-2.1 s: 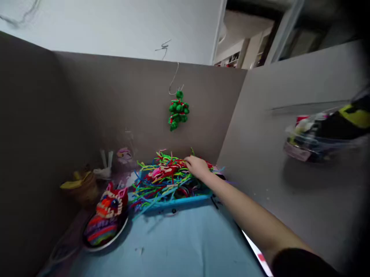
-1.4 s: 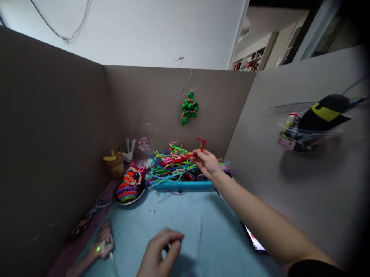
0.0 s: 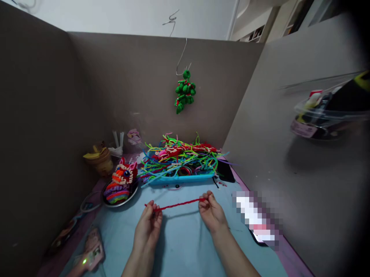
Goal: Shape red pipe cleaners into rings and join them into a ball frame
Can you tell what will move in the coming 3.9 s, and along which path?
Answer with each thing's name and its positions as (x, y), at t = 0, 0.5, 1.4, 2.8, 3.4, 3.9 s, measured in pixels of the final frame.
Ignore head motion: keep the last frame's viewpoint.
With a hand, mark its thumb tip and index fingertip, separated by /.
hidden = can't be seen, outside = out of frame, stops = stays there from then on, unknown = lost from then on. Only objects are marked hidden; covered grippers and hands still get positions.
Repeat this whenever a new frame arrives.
red pipe cleaner: (178, 204) (178, 203) (159, 217) (156, 215) (159, 215) (161, 215)
left hand: (152, 206)/(151, 202) (150, 205)/(150, 200) (180, 223)/(185, 219) (177, 220)/(179, 224) (180, 221)/(181, 223) (182, 221)/(182, 222)
right hand: (208, 193)/(209, 193) (210, 194)/(211, 196) (191, 209)/(191, 211) (185, 221)/(180, 221) (186, 217)/(181, 220) (252, 235)/(268, 217)

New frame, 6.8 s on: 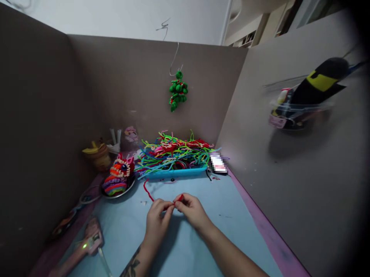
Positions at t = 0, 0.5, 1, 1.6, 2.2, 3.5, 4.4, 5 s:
red pipe cleaner: (153, 200) (155, 199) (155, 201) (172, 197) (171, 199) (178, 195) (177, 195) (177, 220)
left hand: (172, 206)/(175, 208) (174, 206)/(176, 208) (173, 208)/(176, 206) (168, 204)/(168, 196) (157, 194)/(158, 193) (145, 192)/(152, 191) (147, 196)/(149, 195) (172, 203)/(175, 198)
right hand: (174, 203)/(175, 205) (179, 199)/(179, 203) (177, 204)/(178, 205) (185, 194)/(185, 196) (189, 192)/(190, 194) (197, 190)/(198, 192) (198, 186)/(199, 187) (184, 197)/(183, 199)

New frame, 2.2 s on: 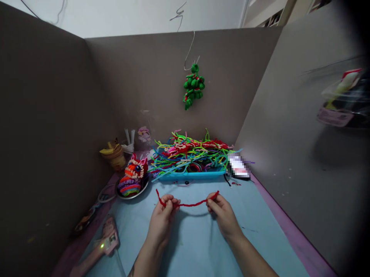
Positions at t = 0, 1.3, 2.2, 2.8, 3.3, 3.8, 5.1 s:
red pipe cleaner: (188, 205) (195, 202) (194, 201) (195, 231) (195, 232) (192, 237) (199, 247)
left hand: (173, 200)/(173, 198) (160, 196)/(167, 195) (162, 199)/(164, 199) (189, 211)/(192, 204) (192, 216)/(191, 213) (185, 206)/(184, 210) (193, 216)/(191, 214)
right hand: (207, 199)/(208, 201) (216, 198)/(217, 199) (218, 193)/(219, 193) (203, 206)/(201, 207) (193, 213)/(197, 216) (204, 200)/(199, 201) (194, 215)/(194, 216)

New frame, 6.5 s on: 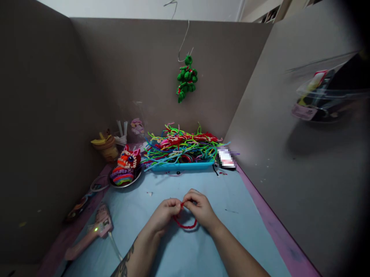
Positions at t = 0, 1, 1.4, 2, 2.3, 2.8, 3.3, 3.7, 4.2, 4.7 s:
red pipe cleaner: (186, 227) (189, 229) (188, 225) (189, 230) (188, 230) (189, 227) (189, 223) (187, 218) (185, 212) (181, 211)
left hand: (185, 207)/(181, 211) (183, 206)/(183, 209) (183, 201)/(183, 200) (180, 202)/(181, 202) (180, 201)/(180, 201) (181, 203)/(183, 205) (183, 202)/(184, 203) (182, 202)/(184, 206) (180, 203)/(184, 206) (180, 204)/(181, 210)
right hand: (185, 202)/(183, 206) (186, 202)/(185, 206) (187, 199)/(186, 202) (184, 200)/(184, 203) (184, 200)/(185, 203) (186, 201)/(185, 203) (186, 199)/(185, 203) (186, 198)/(186, 197) (184, 205)/(187, 206) (184, 204)/(181, 208)

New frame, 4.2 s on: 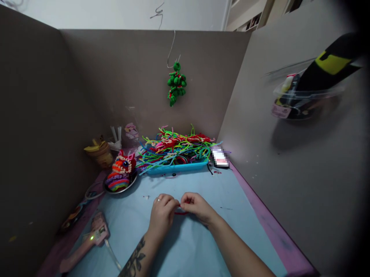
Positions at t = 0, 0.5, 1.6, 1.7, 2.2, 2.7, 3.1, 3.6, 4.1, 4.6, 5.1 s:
red pipe cleaner: (181, 213) (177, 212) (181, 226) (179, 226) (180, 222) (180, 225) (179, 224) (176, 216) (175, 218) (177, 225) (178, 217)
left hand: (175, 204)/(180, 207) (175, 205)/(177, 211) (175, 205)/(174, 212) (175, 205)/(173, 212) (173, 203)/(175, 209) (174, 203)/(173, 209) (174, 198)/(173, 206) (174, 195)/(174, 200) (169, 196)/(167, 202) (174, 198)/(172, 208) (169, 193)/(175, 200)
right hand: (179, 206)/(183, 207) (179, 205)/(177, 209) (179, 206)/(177, 210) (179, 206)/(177, 209) (179, 203)/(176, 204) (177, 204)/(176, 206) (180, 201)/(178, 203) (180, 199)/(184, 200) (180, 198)/(180, 205) (179, 199)/(178, 209) (184, 192)/(182, 200)

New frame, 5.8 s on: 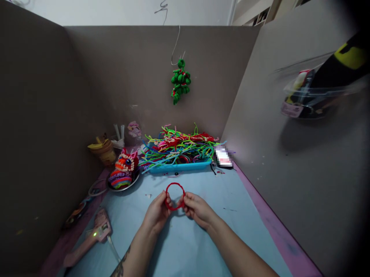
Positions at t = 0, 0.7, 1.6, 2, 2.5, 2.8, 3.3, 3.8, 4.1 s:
red pipe cleaner: (175, 208) (181, 198) (180, 216) (183, 223) (179, 228) (181, 232) (184, 227) (182, 227) (181, 222)
left hand: (166, 191)/(169, 195) (177, 197)/(179, 197) (174, 195)/(174, 205) (177, 198)/(176, 211) (177, 197)/(175, 212) (181, 201)/(178, 215) (175, 195)/(181, 210) (177, 201)/(178, 210) (176, 198)/(175, 206)
right hand: (182, 197)/(181, 201) (188, 192)/(188, 195) (191, 190)/(183, 202) (186, 194)/(187, 206) (182, 198)/(182, 207) (181, 201)/(184, 208) (184, 198)/(186, 208) stops

